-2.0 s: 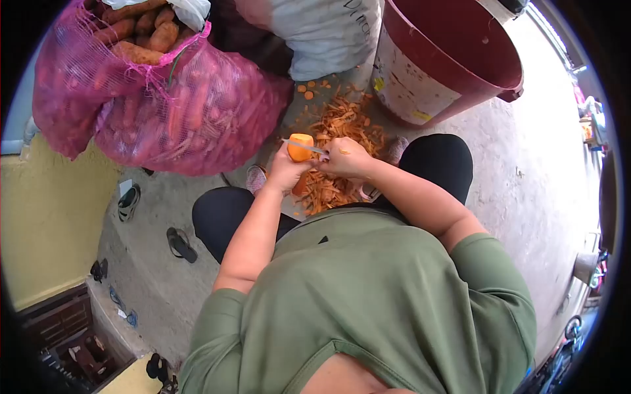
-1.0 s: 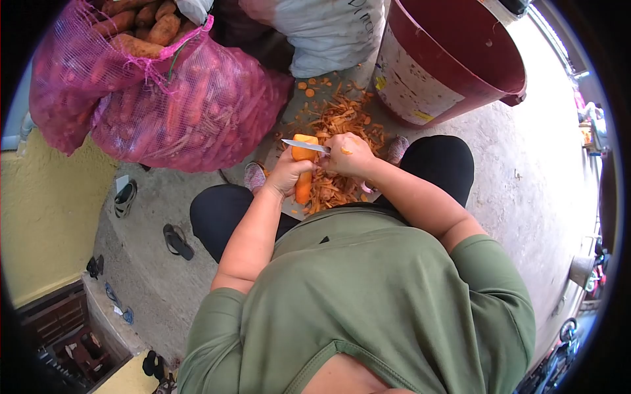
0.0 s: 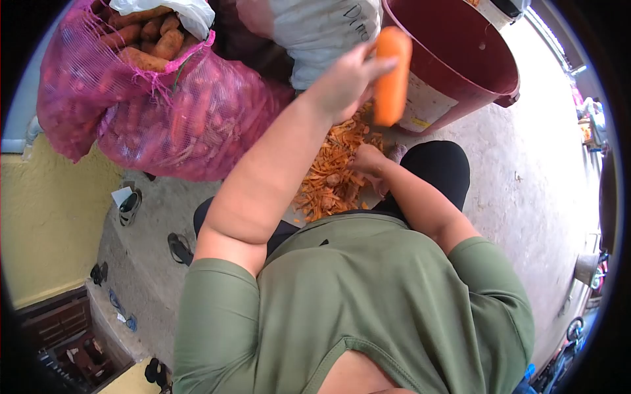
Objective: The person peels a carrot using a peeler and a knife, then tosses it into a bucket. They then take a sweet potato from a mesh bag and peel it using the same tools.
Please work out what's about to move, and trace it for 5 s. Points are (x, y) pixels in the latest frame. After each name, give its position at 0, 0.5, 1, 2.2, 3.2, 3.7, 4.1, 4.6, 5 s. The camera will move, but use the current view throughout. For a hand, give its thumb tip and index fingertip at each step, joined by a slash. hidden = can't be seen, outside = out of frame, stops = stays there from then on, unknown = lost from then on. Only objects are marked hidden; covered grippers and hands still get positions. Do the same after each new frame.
short thick carrot: (333, 180) (333, 180) (333, 180) (333, 180) (336, 172) (326, 170) (328, 167) (324, 153) (305, 169)
black-handled knife: (354, 136) (376, 118) hidden (357, 169) (361, 165) (345, 166) (348, 165) (350, 156) (338, 157)
pink Y-shaped peeler: (376, 183) (369, 157) hidden hidden hidden hidden hidden hidden hidden
left hand: (394, 62)/(397, 59) (289, 148)/(285, 142) (268, 165)/(264, 157) (268, 157)/(263, 148) (188, 134)/(225, 144) (145, 204)/(194, 222) (155, 262)/(215, 278) (144, 283)/(203, 294) (278, 141)/(282, 156)
right hand: (348, 166)/(357, 162) (364, 128)/(371, 131) (353, 178)/(355, 173) (350, 184)/(347, 179) (357, 168)/(360, 166) (351, 167)/(355, 164) (355, 166)/(359, 165) (362, 158)/(362, 159) (349, 151)/(352, 148)

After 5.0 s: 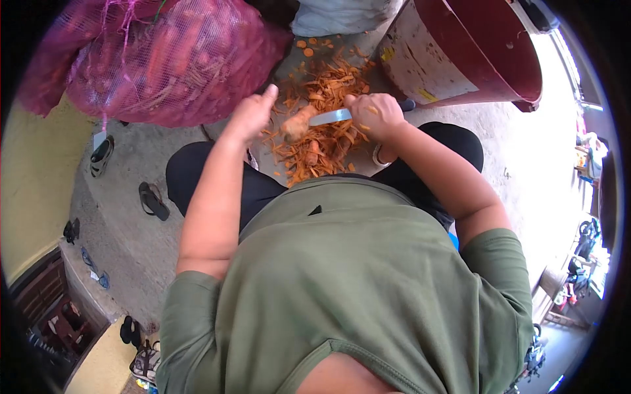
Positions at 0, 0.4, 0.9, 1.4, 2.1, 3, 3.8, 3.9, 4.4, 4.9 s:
short thick carrot: (299, 122) (281, 116) (310, 123) (310, 129) (313, 134) (317, 138) stops
black-handled knife: (343, 115) (376, 56) (374, 60) (380, 69) (368, 66) (385, 75) (385, 67) (393, 73) (385, 65) (375, 68)
pink Y-shaped peeler: hidden (390, 113) (339, 99) (347, 82) (337, 120) (359, 86) (350, 92) (360, 82) (347, 103) (341, 122)
left hand: (277, 87)/(277, 105) (282, 101)/(293, 107) (307, 101)/(328, 107) (304, 107)/(324, 117) (316, 106)/(335, 114) (317, 113)/(337, 125) (318, 117)/(336, 128) (314, 115)/(333, 124) (312, 110)/(333, 120) (322, 110)/(340, 117)
right hand: (357, 112)/(361, 108) (376, 71)/(382, 72) (347, 57)/(348, 66) (370, 44)/(370, 53) (347, 65)/(346, 73) (378, 50)/(376, 59) (370, 55)/(369, 63) (386, 52)/(383, 60) (364, 56)/(361, 67) (348, 70)/(346, 82)

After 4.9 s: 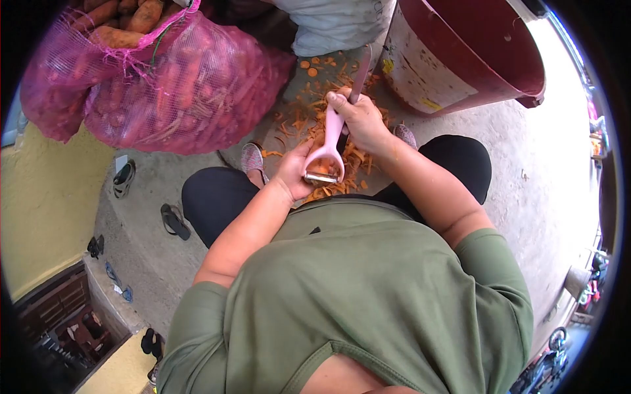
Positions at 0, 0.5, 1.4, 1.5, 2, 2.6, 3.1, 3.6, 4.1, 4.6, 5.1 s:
black-handled knife: (357, 89) (385, 80) (383, 90) (375, 81) (354, 88) (378, 83) (357, 89) (386, 79) (386, 81) (369, 84) (355, 92)
pink Y-shaped peeler: (329, 147) (347, 109) (352, 104) (341, 119) (329, 147) (351, 106) (329, 147) (347, 107) (349, 106) (334, 130) (332, 148)
right hand: (330, 94)/(331, 106) (365, 70)/(366, 80) (372, 68)/(371, 78) (353, 74)/(352, 85) (328, 96)/(329, 108) (369, 65)/(367, 76) (331, 95)/(332, 106) (365, 67)/(364, 77) (369, 66)/(367, 77) (344, 80)/(344, 93) (331, 97)/(332, 107)

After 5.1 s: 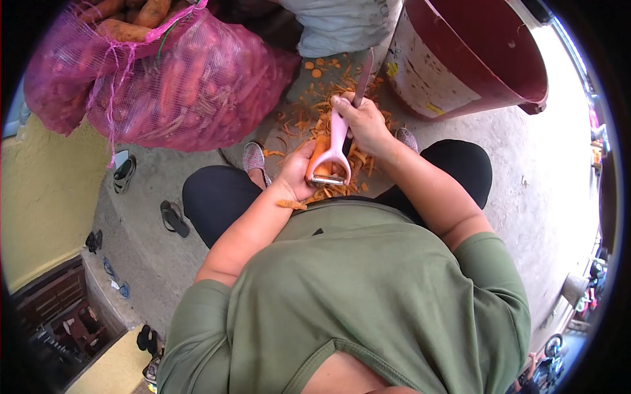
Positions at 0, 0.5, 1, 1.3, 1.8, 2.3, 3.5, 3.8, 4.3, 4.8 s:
short thick carrot: (320, 161) (320, 163) (321, 163) (309, 147) (306, 142) (316, 149) (313, 141) (317, 147) (316, 140) (310, 141)
black-handled knife: (360, 94) (379, 86) (387, 99) (325, 139) (327, 145) (330, 149) (329, 144) (330, 147) (332, 143) (334, 138)
pink Y-shaped peeler: (335, 149) (347, 116) (361, 108) (372, 176) (370, 180) (358, 180) (364, 178) (363, 177) (348, 174) (373, 176)
left hand: (315, 136)/(333, 142) (313, 141)/(331, 148) (318, 141)/(335, 150) (322, 155)/(318, 140) (317, 152)/(309, 147) (323, 161)/(315, 151) (322, 157)/(319, 144) (322, 161)/(317, 146) (320, 137)/(311, 130) (320, 155)/(310, 144)
right hand: (336, 98)/(337, 109) (362, 76)/(361, 85) (374, 71)/(376, 79) (331, 156)/(342, 148) (332, 163)/(340, 154) (330, 161)/(339, 157) (332, 161)/(341, 156) (331, 160)/(338, 156) (328, 144)/(334, 138) (338, 154)/(345, 148)

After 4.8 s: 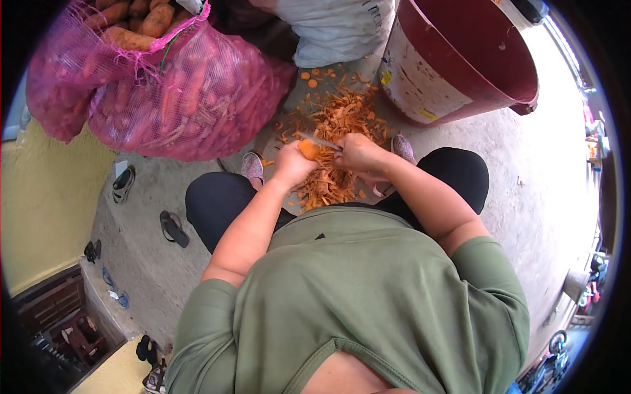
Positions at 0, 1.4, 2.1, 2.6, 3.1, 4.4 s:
black-handled knife: (331, 146) (319, 149) (324, 148) (324, 152) (356, 142) (324, 152)
right hand: (336, 161)/(342, 155) (327, 165)/(331, 159) (326, 164)/(332, 158) (329, 167)/(332, 160) (362, 160)/(366, 154) (330, 166)/(334, 161)

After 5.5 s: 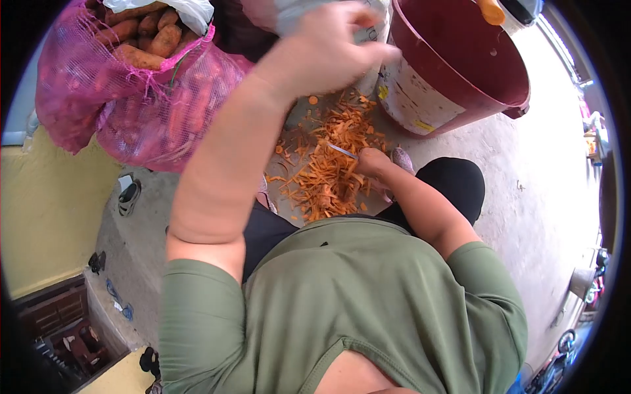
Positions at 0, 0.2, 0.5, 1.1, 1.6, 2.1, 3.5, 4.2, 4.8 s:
short thick carrot: (490, 10) (465, 58) hidden hidden hidden hidden hidden hidden hidden
thick brownish carrot: hidden hidden (346, 189) (346, 189) (346, 189) (318, 152) (297, 178) (297, 136) (303, 169)
black-handled knife: (352, 156) (352, 157) (356, 155) (388, 172) (382, 178) (353, 151) (347, 141) (342, 93) (368, 115)
pink Y-shaped peeler: (381, 190) (379, 189) (384, 188) hidden hidden hidden (330, 145) (313, 141) (343, 115)
left hand: (401, 39)/outside (207, 19)/(193, 19) (205, 39)/(193, 21) (249, 153)/(245, 138) (255, 148)/(249, 137) (288, 166)/(285, 152) (285, 185)/(286, 182) (288, 123)/(311, 127) (292, 157)/(314, 163)
right hand: (360, 168)/(363, 164) (360, 167)/(362, 163) (366, 164)/(367, 161) (373, 175)/(377, 173) (368, 179)/(372, 176) (361, 153)/(362, 153) (338, 127)/(339, 133) (325, 92)/(324, 103) (362, 87)/(362, 95)

